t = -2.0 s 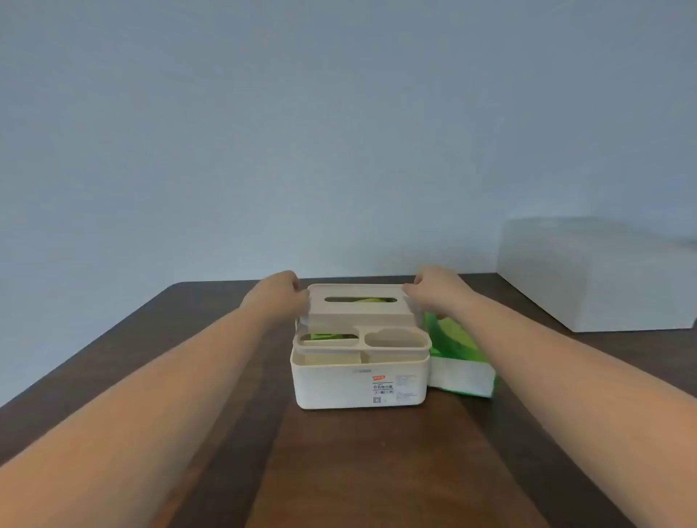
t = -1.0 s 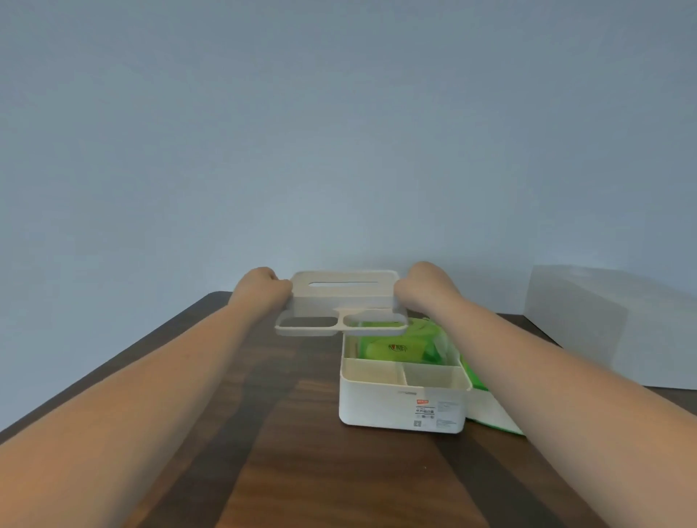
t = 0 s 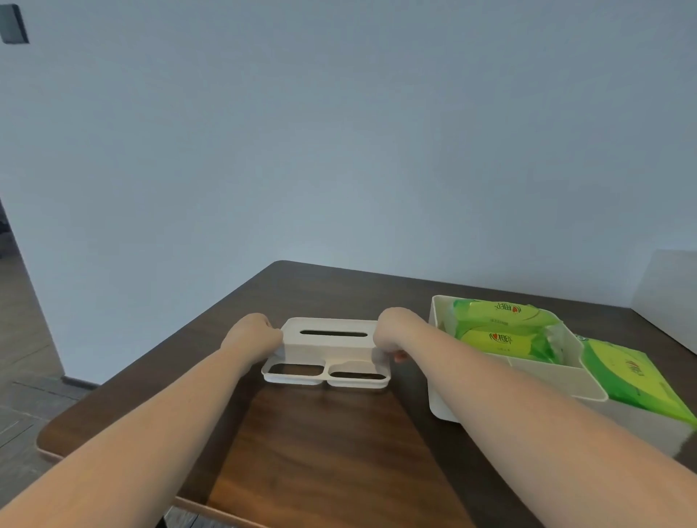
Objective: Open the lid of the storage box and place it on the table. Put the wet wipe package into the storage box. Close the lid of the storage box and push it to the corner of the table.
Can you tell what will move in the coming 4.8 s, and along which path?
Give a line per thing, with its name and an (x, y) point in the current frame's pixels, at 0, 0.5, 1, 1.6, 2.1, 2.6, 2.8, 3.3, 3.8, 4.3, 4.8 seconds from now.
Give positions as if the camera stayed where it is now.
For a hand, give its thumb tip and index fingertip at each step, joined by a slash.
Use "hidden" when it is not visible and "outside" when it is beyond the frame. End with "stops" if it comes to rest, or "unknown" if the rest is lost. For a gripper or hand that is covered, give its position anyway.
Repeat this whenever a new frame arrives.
white slotted box lid: (329, 351) (349, 353) (349, 353) (349, 353) (349, 353) (349, 353) (349, 353) (349, 353) (335, 351) (337, 344) (438, 298)
crumpled green wipe package: (504, 330) (504, 330) (504, 330) (540, 293) (453, 254) (434, 303) stops
full green wipe package: (635, 390) (635, 390) (635, 390) (638, 404) (615, 339) (528, 281) (515, 314) (495, 331) (502, 326) stops
left hand: (267, 337)/(270, 341) (316, 298)/(317, 302) (475, 314)/(461, 288) (477, 276)/(478, 279) (402, 267)/(410, 272) (396, 300)/(389, 287) (389, 297)/(376, 274) (345, 301)/(329, 275) (300, 319)/(285, 307) (279, 328)/(286, 335) (369, 286)/(380, 282)
right hand: (388, 356)/(398, 358) (418, 306)/(413, 313) (595, 315)/(596, 304) (558, 368)/(600, 341) (584, 323)/(610, 289) (513, 295)/(491, 229) (501, 331)/(456, 277) (454, 309)/(449, 296) (374, 312)/(381, 304) (376, 337)/(379, 330) (487, 283)/(492, 285)

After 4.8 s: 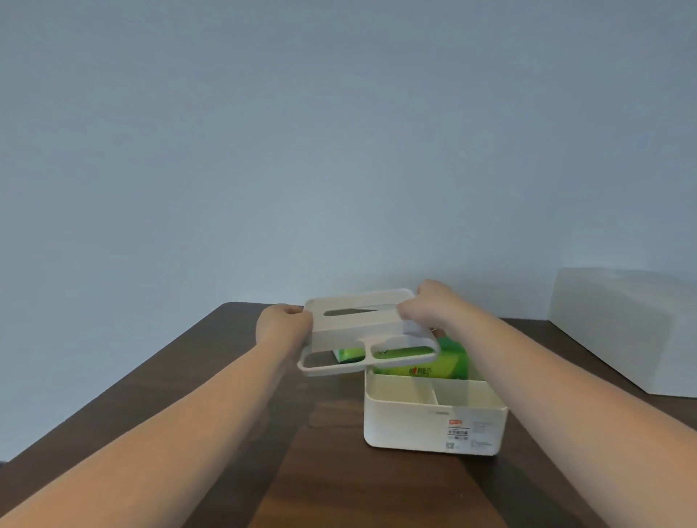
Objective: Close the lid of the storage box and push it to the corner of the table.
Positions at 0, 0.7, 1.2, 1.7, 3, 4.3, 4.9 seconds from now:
white slotted box lid: (364, 330) (435, 363) (430, 364) (428, 364) (431, 365) (489, 341) (532, 310)
white plastic storage box: (433, 407) (433, 407) (433, 407) (433, 407) (436, 415) (493, 384) (536, 340)
full green wipe package: (430, 360) (430, 360) (430, 360) (430, 360) (426, 347) (480, 326) (526, 300)
left hand: (302, 323)/(314, 319) (366, 351)/(380, 347) (364, 349)/(375, 348) (363, 341)/(374, 343) (370, 365)/(384, 361) (436, 354)/(432, 377) (494, 317)/(493, 338)
right hand: (407, 312)/(412, 313) (482, 349)/(488, 357) (483, 357)/(477, 357) (480, 351)/(476, 357) (488, 370)/(470, 375) (542, 372)/(531, 377) (578, 332)/(571, 336)

